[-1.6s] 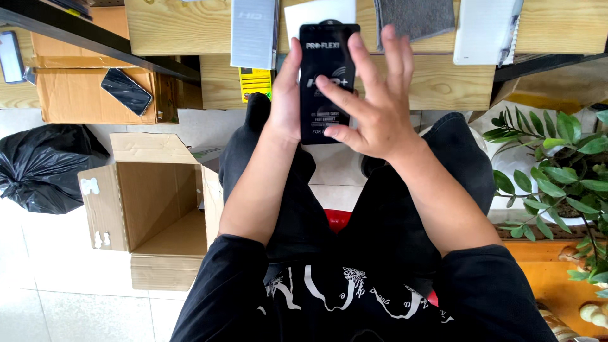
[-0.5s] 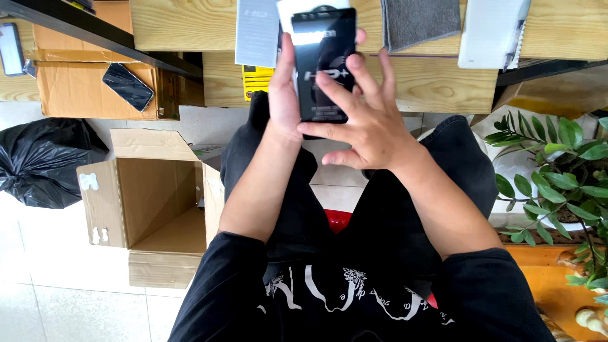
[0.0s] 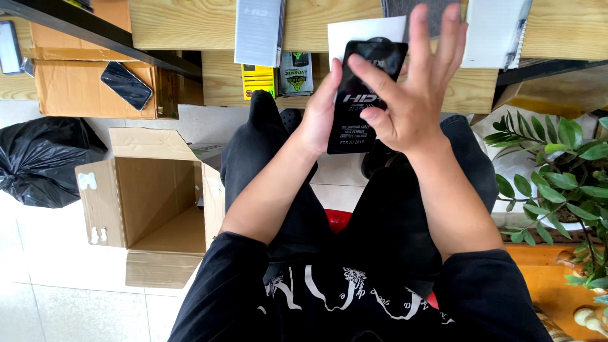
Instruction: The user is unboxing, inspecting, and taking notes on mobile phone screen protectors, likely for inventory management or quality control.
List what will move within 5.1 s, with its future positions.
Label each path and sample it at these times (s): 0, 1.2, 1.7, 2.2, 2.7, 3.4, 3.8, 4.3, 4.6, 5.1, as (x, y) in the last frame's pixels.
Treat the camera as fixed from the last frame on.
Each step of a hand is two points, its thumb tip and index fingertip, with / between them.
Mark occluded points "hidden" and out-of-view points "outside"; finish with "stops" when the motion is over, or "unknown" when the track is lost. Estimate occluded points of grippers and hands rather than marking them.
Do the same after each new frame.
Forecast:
black glass screen protector: (366, 96) (340, 80) (291, 54) (296, 55) (319, 68) (346, 81) (313, 61) (278, 49) (272, 47) (273, 50)
white protective sleeve: (350, 33) (307, 18) (240, 11) (247, 12) (283, 12) (319, 16) (265, 15) (212, 14) (201, 19) (201, 21)
left hand: (336, 59)/(393, 61) (306, 40)/(361, 36) (245, 21)/outside (249, 24)/(306, 2) (283, 25)/(341, 18) (317, 40)/(347, 41) (274, 28)/(310, 23) (227, 25)/(273, 3) (219, 35)/outside (215, 35)/(259, 3)
right hand: (370, 119)/(348, 59) (369, 105)/(360, 39) (327, 158)/(304, 114) (320, 161)/(298, 119) (371, 88)/(368, 42) (390, 77)/(380, 24) (367, 92)/(342, 64) (354, 100)/(331, 83) (356, 100)/(336, 84) (356, 101)/(336, 92)

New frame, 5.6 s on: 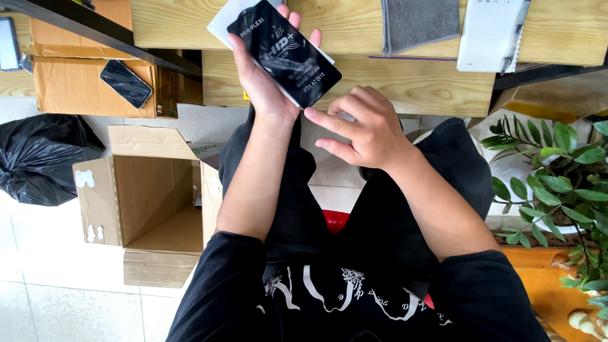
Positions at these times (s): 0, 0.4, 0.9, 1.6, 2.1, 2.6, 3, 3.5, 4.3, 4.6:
black glass screen protector: (284, 53) (284, 55) (289, 54) (336, 70) (371, 88) (373, 83) (421, 79) (425, 82) (417, 79) (415, 77)
white protective sleeve: (224, 23) (225, 23) (230, 19) (319, 57) (365, 61) (365, 63) (325, 40) (316, 42) (321, 44) (323, 45)
left hand: (231, 37)/(272, 10) (231, 36)/(274, 9) (236, 30)/(278, 9) (311, 45)/(325, 12) (381, 97)/(375, 31) (391, 119)/(367, 25) (341, 57)/(335, 28) (333, 46)/(329, 30) (341, 49)/(335, 32) (342, 50)/(336, 34)
right hand: (315, 139)/(308, 112) (334, 110)/(330, 89) (335, 121)/(335, 95) (343, 123)/(332, 95) (377, 100)/(375, 64) (385, 94)/(384, 36) (487, 45)/(410, 19) (492, 40)/(415, 19) (482, 42)/(405, 20) (480, 32)/(404, 18)

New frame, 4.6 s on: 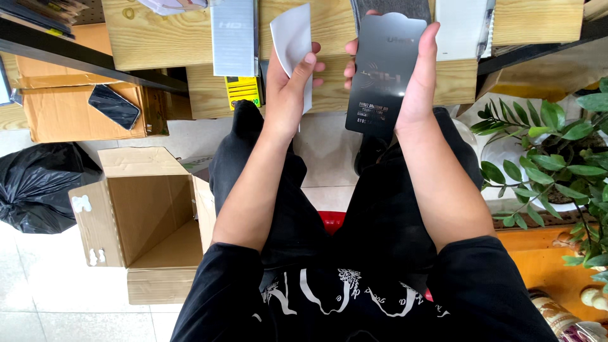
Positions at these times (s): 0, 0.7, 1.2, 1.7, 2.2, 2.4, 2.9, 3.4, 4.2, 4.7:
black glass screen protector: (385, 75) (383, 78) (386, 83) (385, 69) (390, 70) (388, 66) (357, 58) (365, 91) (401, 67) (443, 50)
white protective sleeve: (294, 52) (288, 57) (303, 53) (311, 55) (321, 58) (329, 59) (343, 72) (336, 109) (333, 88) (348, 104)
left hand: (312, 56)/(306, 40) (305, 61)/(300, 45) (319, 58)/(312, 40) (324, 65)/(318, 43) (334, 71)/(330, 48) (343, 78)/(337, 39) (356, 80)/(357, 49) (334, 79)/(388, 85) (336, 74)/(326, 87) (354, 101)/(342, 107)
right hand: (438, 26)/(368, 19) (438, 33)/(367, 21) (439, 43)/(365, 26) (441, 23)/(369, 10) (447, 22)/(377, 9) (446, 18)/(372, 9) (367, 41)/(372, 8) (425, 32)/(363, 14) (467, 11)/(402, 8) (519, 2)/outside

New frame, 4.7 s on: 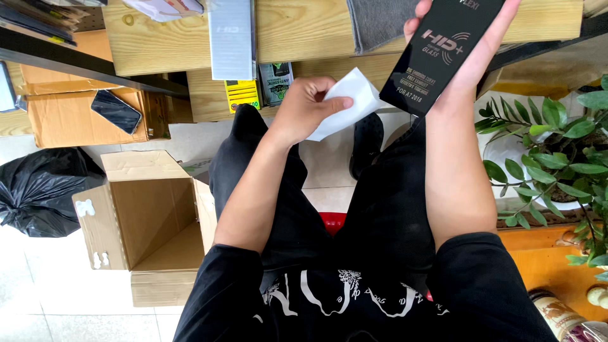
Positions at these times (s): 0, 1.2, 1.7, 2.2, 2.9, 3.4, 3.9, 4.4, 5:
black glass screen protector: (440, 49) (405, 54) (387, 58) (366, 71) hidden hidden hidden hidden hidden
white protective sleeve: (346, 105) (352, 141) (343, 135) (344, 125) (328, 111) (316, 69) (317, 68) (331, 45) (332, 28)
stack of sleeved screen protectors: (232, 36) (232, 36) (232, 36) (232, 36) (232, 36) (232, 36) (242, 21) (277, 35) (333, 15)
left hand: (352, 101)/(340, 107) (365, 127)/(370, 125) (360, 105)/(361, 108) (352, 87)/(350, 98) (333, 72)/(332, 83) (264, 34)/(236, 14) (258, 65)/(222, 25) (267, 46)/(269, 37) (306, 42)/(309, 31)
right hand: outside outside/(397, 1) (441, 5)/(387, 2) (412, 16)/(377, 12) (347, 66)/(338, 68) (322, 80)/(319, 79) (327, 76)/(346, 84) (340, 50)/(357, 67) (338, 38)/(337, 32)

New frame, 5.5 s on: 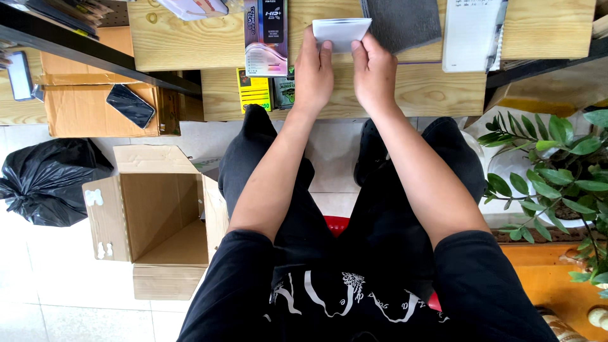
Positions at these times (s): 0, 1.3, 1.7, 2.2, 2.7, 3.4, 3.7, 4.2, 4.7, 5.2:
white protective sleeve: (340, 35) (366, 39) (396, 27) (399, 31) (395, 33) (398, 22) (389, 27) (373, 38) hidden hidden
stack of sleeved screen protectors: (342, 23) (368, 40) (399, 27) (401, 32) (397, 33) (400, 24) (391, 28) (375, 36) hidden hidden
holographic Pro-Flexi box: (266, 30) (290, 32) (345, 41) (346, 77) (338, 84) (352, 92) (350, 90) (352, 88) (349, 82) (346, 97)
left hand: (325, 43)/(324, 34) (302, 76)/(268, 8) (342, 97)/(331, 24) (359, 93)/(335, 26) (319, 68)/(312, 27) (338, 78)/(339, 42) (332, 78)/(335, 44) (330, 74)/(330, 47) (327, 67)/(307, 20) (329, 65)/(327, 40)
right hand: (356, 42)/(351, 41) (376, 51)/(367, 44) (407, 39)/(400, 13) (419, 36)/(412, 10) (417, 37)/(411, 12) (418, 29)/(408, 19) (407, 33)/(403, 22) (389, 45)/(400, 15) (385, 44)/(392, 32) (378, 47)/(397, 24)

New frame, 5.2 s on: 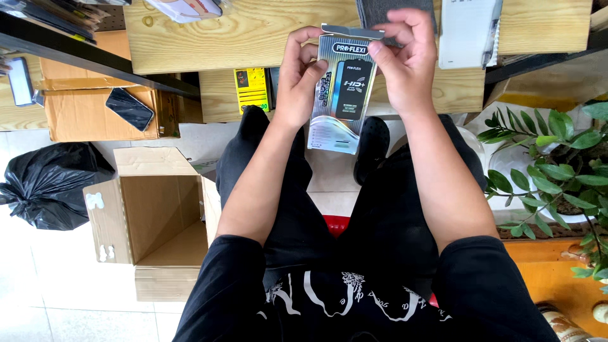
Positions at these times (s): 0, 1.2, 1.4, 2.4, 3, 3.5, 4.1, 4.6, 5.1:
left hand: (324, 62)/(321, 36) (321, 68)/(327, 33) (320, 69)/(325, 33) (342, 65)/(323, 31) (343, 67)/(330, 41) (344, 65)/(337, 47) (339, 65)/(322, 38) (338, 66)/(319, 47) (340, 63)/(326, 48)
right hand: (372, 43)/(391, 18) (370, 48)/(369, 42) (370, 49)/(369, 42) (366, 45)/(364, 40) (369, 50)/(365, 43) (370, 46)/(366, 42) (357, 60)/(363, 47) (354, 62)/(357, 51) (354, 62)/(355, 50)

